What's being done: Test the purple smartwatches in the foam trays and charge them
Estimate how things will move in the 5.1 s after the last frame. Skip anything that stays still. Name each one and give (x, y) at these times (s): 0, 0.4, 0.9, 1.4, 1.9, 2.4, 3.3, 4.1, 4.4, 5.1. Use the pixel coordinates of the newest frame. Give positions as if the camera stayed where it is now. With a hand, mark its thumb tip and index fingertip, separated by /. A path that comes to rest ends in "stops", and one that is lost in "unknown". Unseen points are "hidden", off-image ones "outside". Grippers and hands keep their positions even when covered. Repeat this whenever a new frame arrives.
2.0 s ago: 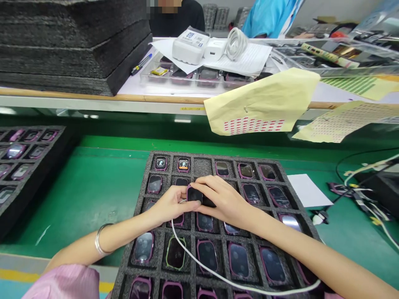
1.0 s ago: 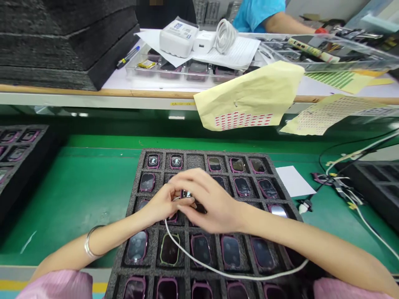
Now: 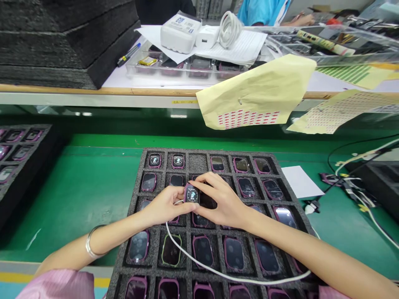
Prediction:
black charging dock with white cable: (186, 199) (185, 201) (189, 188) (208, 189) (205, 196) (204, 199) (203, 200) (208, 195) (214, 196) (226, 197)
purple smartwatch: (193, 194) (192, 197) (199, 163) stops
purple smartwatch: (218, 164) (218, 164) (219, 164) (221, 164) (213, 194) (212, 198) (211, 196) (222, 183) (222, 166) (222, 166)
purple smartwatch: (241, 164) (241, 164) (241, 164) (241, 164) (241, 164) (241, 164) (241, 164) (241, 164) (241, 172) (239, 196)
left hand: (199, 205)/(197, 202) (200, 205)/(194, 205) (197, 191)/(195, 198) (221, 201)/(215, 195) (223, 207)/(222, 194) (221, 203)/(215, 201) (216, 201)/(214, 196) (222, 208)/(216, 195) (228, 215)/(220, 202) (244, 225)/(236, 205)
right hand: (193, 204)/(188, 184) (193, 204)/(187, 186) (197, 173)/(195, 158) (218, 169)/(215, 161) (212, 200)/(203, 184) (212, 206)/(207, 188) (209, 207)/(205, 185) (220, 191)/(216, 172) (222, 173)/(219, 156) (242, 200)/(234, 182)

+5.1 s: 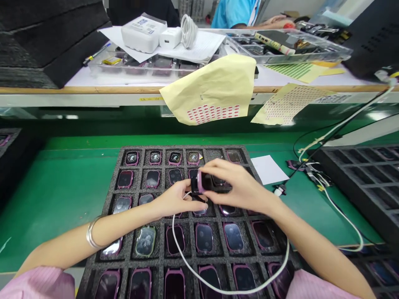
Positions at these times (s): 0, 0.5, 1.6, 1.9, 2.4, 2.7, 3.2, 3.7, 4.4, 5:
black charging dock with white cable: (195, 184) (188, 192) (189, 194) (190, 194) (197, 189) (197, 190) (200, 191) (191, 192) (191, 198) (192, 200)
purple smartwatch: (203, 181) (195, 188) (196, 191) (197, 191) (212, 171) (216, 156) stops
purple smartwatch: (234, 155) (234, 155) (234, 155) (234, 155) (234, 155) (235, 155) (235, 155) (198, 190) (198, 197) (198, 198)
left hand: (207, 206)/(205, 191) (204, 192)/(204, 188) (202, 196)/(203, 191) (202, 196)/(202, 191) (209, 206)/(205, 192) (207, 204)/(205, 191) (207, 208)/(206, 198) (206, 200)/(206, 189) (204, 201)/(203, 199) (204, 203)/(203, 200)
right hand: (207, 184)/(199, 169) (199, 196)/(189, 179) (197, 199)/(192, 179) (197, 198)/(192, 179) (210, 177)/(208, 159) (221, 160)/(216, 148) (232, 162)/(232, 153) (199, 198)/(195, 182) (200, 202)/(194, 182) (200, 205)/(195, 184)

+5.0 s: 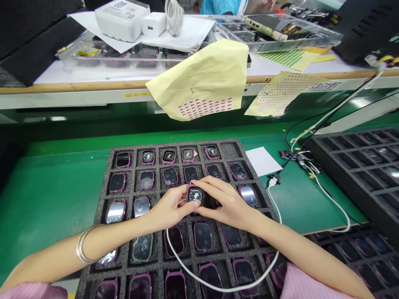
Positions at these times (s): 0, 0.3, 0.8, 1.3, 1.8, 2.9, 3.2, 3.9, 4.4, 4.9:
black charging dock with white cable: (188, 199) (188, 199) (191, 198) (198, 195) (197, 197) (188, 204) (188, 205) (188, 204) (188, 205) (197, 203)
purple smartwatch: (195, 196) (195, 196) (198, 194) (230, 150) stops
purple smartwatch: (238, 171) (238, 171) (238, 171) (238, 171) (242, 170) (195, 202) (195, 202) (195, 203) (196, 203) (239, 172)
left hand: (201, 201)/(200, 198) (201, 202)/(199, 199) (204, 206)/(203, 195) (207, 211)/(207, 196) (206, 219)/(203, 206) (202, 209)/(201, 204) (203, 209)/(201, 204) (203, 209)/(202, 204) (203, 209)/(201, 204) (208, 222)/(203, 206)
right hand: (197, 204)/(191, 183) (196, 204)/(191, 183) (203, 203)/(198, 179) (248, 163)/(239, 150) (240, 182)/(233, 164) (196, 214)/(190, 188) (196, 213)/(190, 189) (197, 213)/(190, 189) (197, 213)/(191, 190) (240, 176)/(234, 160)

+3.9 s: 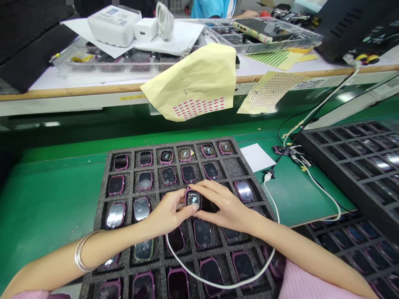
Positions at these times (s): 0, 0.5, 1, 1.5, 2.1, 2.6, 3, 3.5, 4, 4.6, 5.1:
black charging dock with white cable: (186, 202) (187, 202) (195, 199) (193, 196) (183, 195) (184, 200) (184, 199) (186, 199) (186, 199) (186, 199) (183, 202)
purple smartwatch: (193, 199) (194, 200) (233, 167) stops
purple smartwatch: (211, 170) (211, 170) (211, 170) (212, 170) (192, 193) (193, 198) (192, 197) (193, 195) (192, 196) (192, 194) (190, 198)
left hand: (201, 205)/(200, 200) (201, 205)/(200, 200) (206, 217)/(202, 203) (203, 213)/(201, 201) (199, 201)/(198, 194) (201, 205)/(198, 200) (199, 204)/(199, 195) (199, 201)/(202, 195) (201, 200)/(197, 200) (201, 208)/(200, 196) (197, 205)/(198, 200)
right hand: (196, 209)/(188, 187) (196, 210)/(188, 188) (236, 172)/(229, 157) (214, 177)/(208, 165) (196, 202)/(187, 185) (197, 205)/(188, 189) (198, 203)/(188, 188) (197, 202)/(188, 186) (195, 205)/(188, 188) (196, 203)/(190, 186) (195, 202)/(186, 189)

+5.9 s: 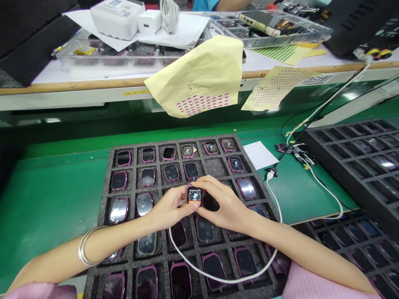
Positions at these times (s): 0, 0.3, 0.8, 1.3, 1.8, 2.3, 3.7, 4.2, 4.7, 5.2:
black charging dock with white cable: (188, 199) (192, 192) (178, 193) (172, 199) (169, 200) (171, 202) (174, 196) (170, 199) (161, 202) (160, 206)
purple smartwatch: (195, 196) (216, 171) (214, 168) (211, 165) stops
purple smartwatch: (191, 170) (191, 170) (190, 170) (178, 194) (176, 196) (177, 198) (191, 169) stops
purple smartwatch: (171, 172) (171, 172) (171, 172) (171, 172) (171, 172) (171, 172) (171, 172) (171, 171) (171, 197) (167, 202)
left hand: (202, 202)/(202, 198) (205, 210)/(201, 196) (189, 209)/(189, 199) (187, 211)/(188, 195) (185, 201)/(185, 198) (185, 203)/(184, 201) (182, 212)/(182, 198) (176, 216)/(176, 206) (176, 209)/(178, 197) (172, 207)/(175, 201)
right hand: (198, 202)/(190, 186) (210, 184)/(209, 165) (196, 176)/(190, 166) (185, 200)/(175, 184) (184, 203)/(171, 189) (183, 205)/(173, 191) (193, 175)/(186, 162) (171, 179)/(165, 163) (169, 207)/(162, 189) (163, 214)/(159, 194)

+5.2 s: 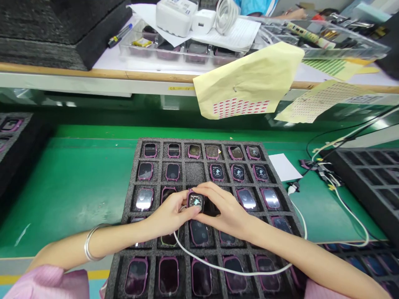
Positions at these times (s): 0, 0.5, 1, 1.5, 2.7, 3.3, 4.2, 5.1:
black charging dock with white cable: (189, 204) (190, 205) (190, 205) (193, 199) (181, 205) (181, 209) (167, 215) (148, 220)
purple smartwatch: (196, 202) (196, 203) (197, 203) (204, 187) (194, 170) stops
purple smartwatch: (173, 171) (173, 171) (173, 171) (173, 171) (190, 201) (189, 206) (172, 169) (159, 171)
purple smartwatch: (145, 171) (145, 171) (145, 171) (145, 171) (145, 171) (145, 171) (145, 171) (159, 212)
left hand: (203, 207)/(203, 202) (204, 207)/(203, 204) (203, 207)/(202, 204) (210, 224)/(204, 200) (197, 210)/(197, 202) (195, 210)/(195, 205) (175, 231)/(175, 219) (160, 224)/(163, 208)
right hand: (194, 212)/(192, 193) (196, 214)/(193, 193) (195, 214)/(193, 193) (199, 197)/(199, 177) (194, 211)/(186, 194) (195, 213)/(186, 195) (170, 178)/(168, 165) (159, 223)/(147, 209)

